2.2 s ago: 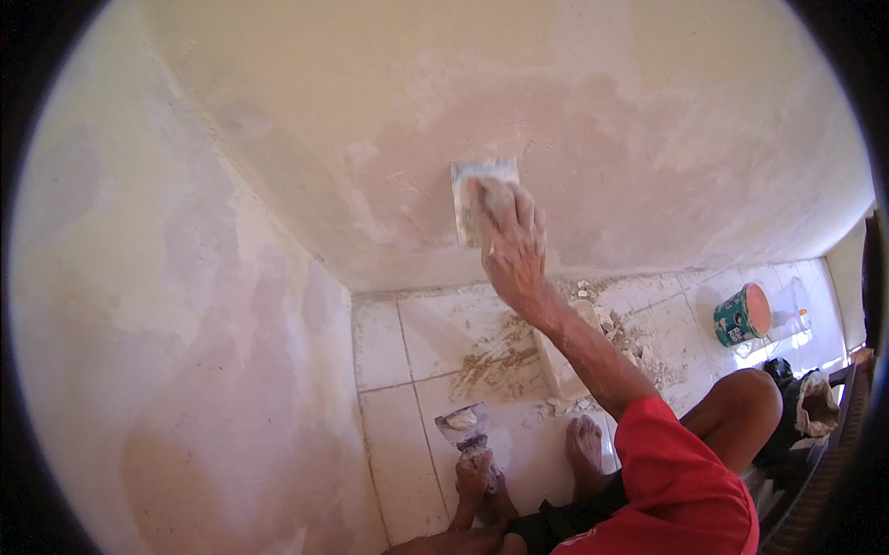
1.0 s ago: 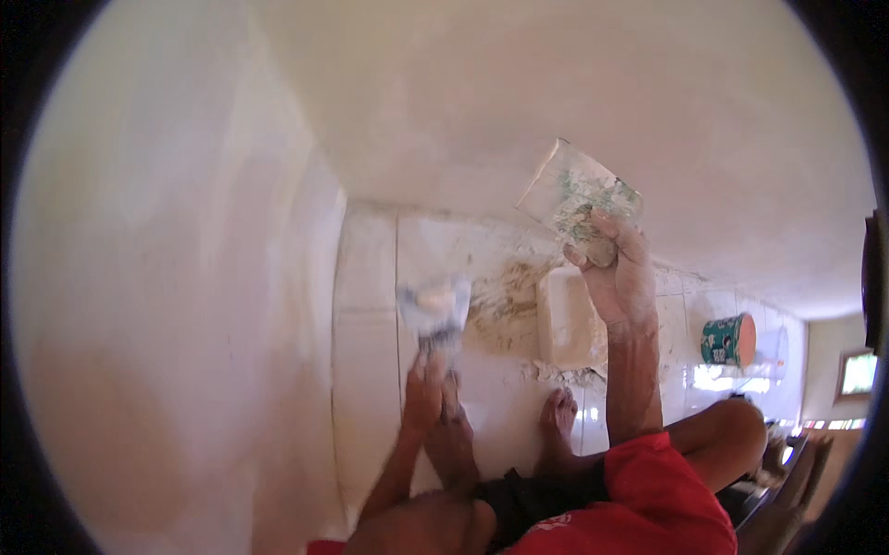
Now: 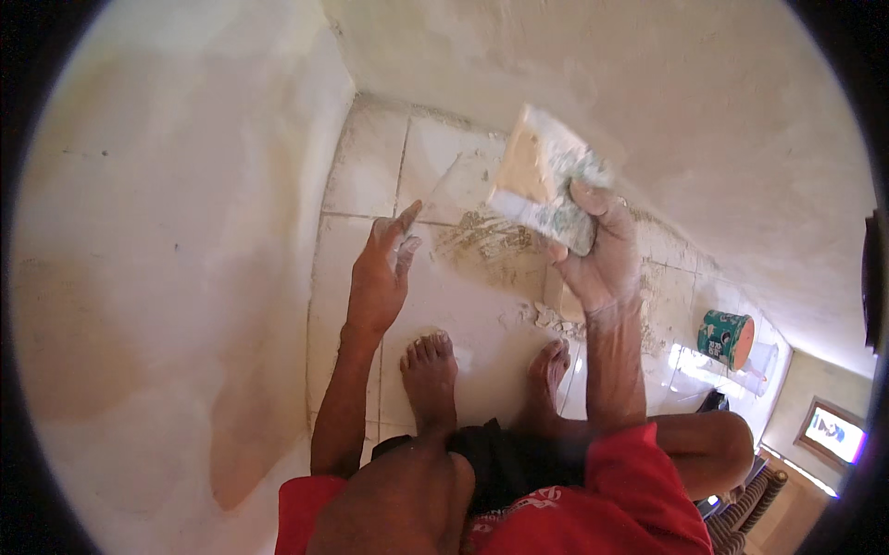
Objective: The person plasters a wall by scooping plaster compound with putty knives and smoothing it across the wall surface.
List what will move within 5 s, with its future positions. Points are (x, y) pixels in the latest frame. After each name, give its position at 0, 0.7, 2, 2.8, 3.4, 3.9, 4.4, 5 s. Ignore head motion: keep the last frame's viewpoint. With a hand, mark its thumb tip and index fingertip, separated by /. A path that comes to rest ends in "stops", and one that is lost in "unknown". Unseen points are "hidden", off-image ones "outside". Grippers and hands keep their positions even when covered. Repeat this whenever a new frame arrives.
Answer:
flat rectangular scraper blade: (549, 180) (528, 207) (574, 164) (655, 153) (668, 196) (662, 186) (680, 184) (639, 110)
wide putty knife with dark handle: (426, 211) (429, 259) (429, 231) (440, 315) (405, 259) (376, 159) hidden (148, 192)
left hand: (410, 246)/(414, 206) (404, 281)/(431, 290) (391, 263)/(408, 269) (435, 342)/(439, 336) (398, 293)/(417, 296) (298, 144)/(386, 157) unknown
right hand: (585, 186)/(562, 171) (557, 219)/(535, 195) (583, 218)/(575, 170) (680, 178)/(666, 157) (703, 238)/(684, 193) (690, 228)/(667, 161) (684, 204)/(675, 170) (592, 102)/(655, 110)

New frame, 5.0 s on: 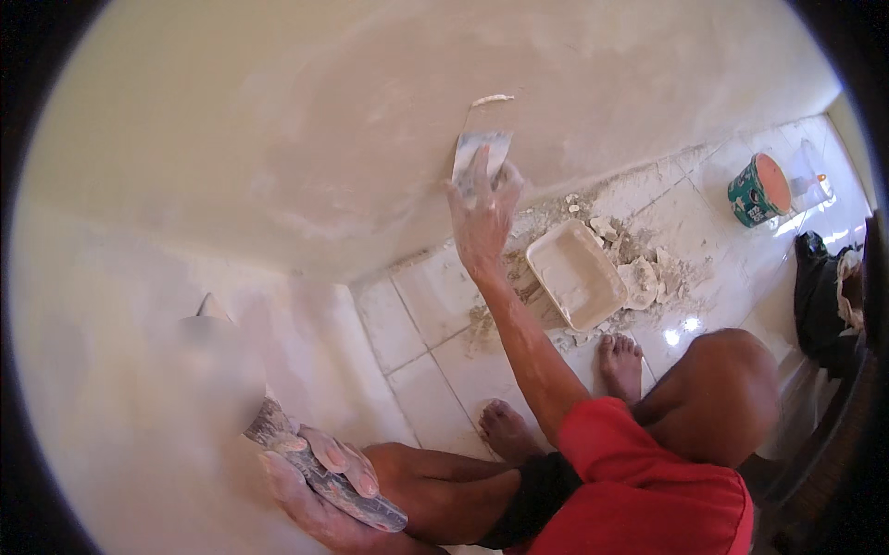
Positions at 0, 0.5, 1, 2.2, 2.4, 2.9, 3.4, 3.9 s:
flat rectangular scraper blade: (481, 161) (484, 136) (522, 124) (465, 190) (455, 152) (500, 155) (469, 176) (508, 157)
wide putty knife with dark handle: (268, 420) (268, 406) (270, 402) (288, 410) (287, 416) (291, 419) (301, 422) (304, 421)
left hand: (268, 453)/(287, 417) (270, 444)/(292, 417) (268, 439)/(280, 406) (268, 440)/(299, 421) (266, 444)/(299, 424) stops
right hand: (452, 191)/(488, 148) (451, 160)/(503, 122) (485, 150)/(532, 110) (454, 213)/(488, 166) (445, 196)/(462, 145) (477, 178)/(506, 132) (448, 211)/(467, 153) (484, 190)/(514, 144)

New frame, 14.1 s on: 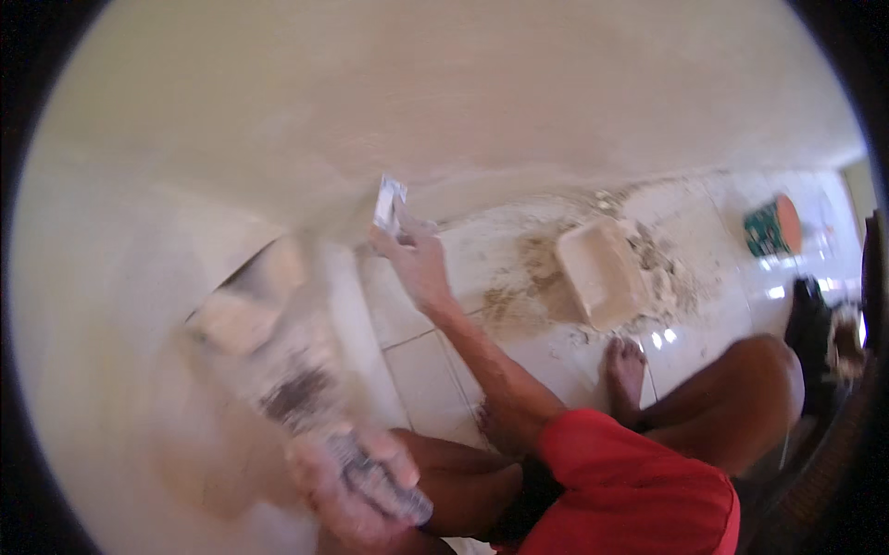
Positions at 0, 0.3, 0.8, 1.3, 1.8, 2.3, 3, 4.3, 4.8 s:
flat rectangular scraper blade: (390, 208) (458, 211) (447, 231) (567, 208) (504, 205) (557, 180) (539, 186) (567, 155) (566, 194)
wide putty knife with dark handle: (294, 388) (330, 336) (323, 327) (312, 366) (314, 362) (311, 365) (309, 369) (321, 363) (309, 371)
left hand: (306, 435)/(345, 408) (350, 383)/(378, 368) (335, 384)/(360, 377) (325, 428)/(362, 420) (325, 420)/(364, 408) (318, 424)/(352, 400) (318, 432)/(348, 406) (324, 429)/(363, 410) (325, 434)/(354, 412)
right hand: (401, 228)/(412, 203) (483, 274)/(469, 189) (487, 281)/(429, 214) (577, 213)/(560, 203) (516, 209)/(513, 200) (567, 171)/(547, 174) (556, 192)/(537, 193) (577, 146)/(554, 149) (560, 189)/(540, 190)

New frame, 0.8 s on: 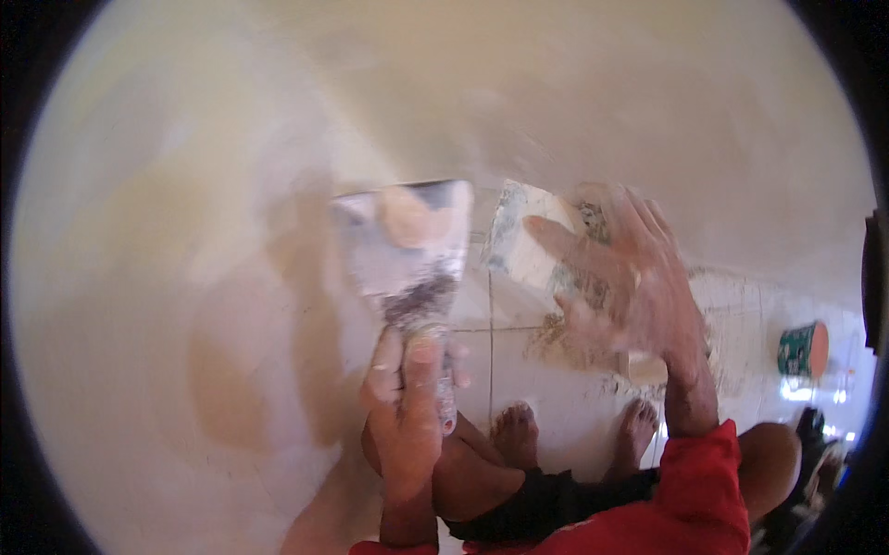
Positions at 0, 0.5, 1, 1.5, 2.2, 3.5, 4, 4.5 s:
flat rectangular scraper blade: (545, 243) (624, 260) (571, 240) (624, 232) (607, 232) (640, 212) (627, 247) (562, 217)
wide putty knife with dark handle: (414, 289) (402, 317) (405, 314) (398, 316) (395, 320) (412, 317) (394, 321) (406, 322)
left hand: (410, 341)/(428, 343) (399, 373)/(423, 379) (403, 366)/(429, 369) (390, 370)/(417, 360) (388, 376)/(412, 364) (399, 374)/(426, 371) (393, 381)/(414, 371) (397, 383)/(430, 376)
right hand: (563, 294)/(535, 224) (631, 267)/(619, 253) (581, 246)/(579, 237) (636, 227)/(615, 224) (620, 242)/(602, 238) (651, 207)/(629, 204) (625, 240)/(606, 236) (566, 227)/(560, 234)

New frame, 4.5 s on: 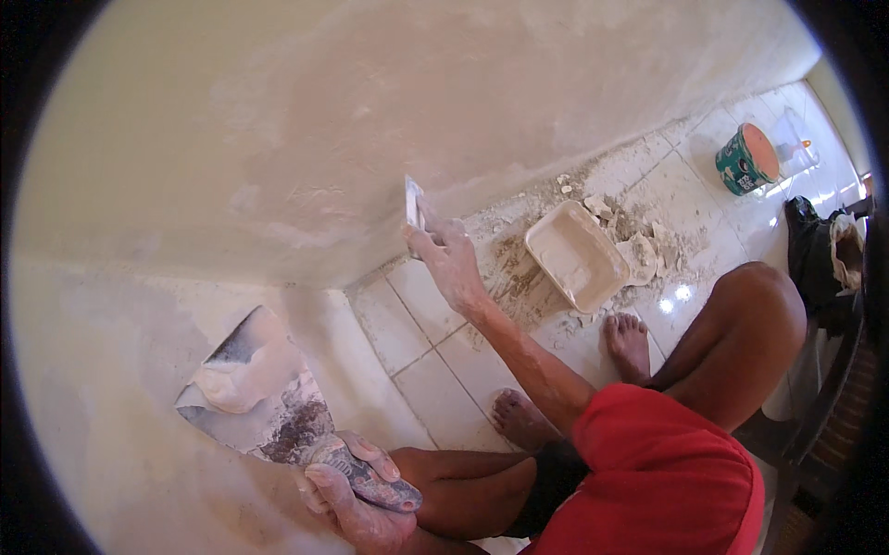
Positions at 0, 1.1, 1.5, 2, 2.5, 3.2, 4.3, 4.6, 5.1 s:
flat rectangular scraper blade: (414, 212) (380, 236) (424, 205) (438, 226) (440, 225) (441, 204) (361, 238) (425, 278) (472, 206)
right hand: (420, 220)/(426, 226) (368, 252)/(383, 234) (429, 194)/(421, 201) (435, 213)/(428, 218) (413, 222)/(429, 205) (459, 197)/(442, 201) (361, 235)/(365, 232) (439, 263)/(419, 268) (477, 201)/(469, 201)

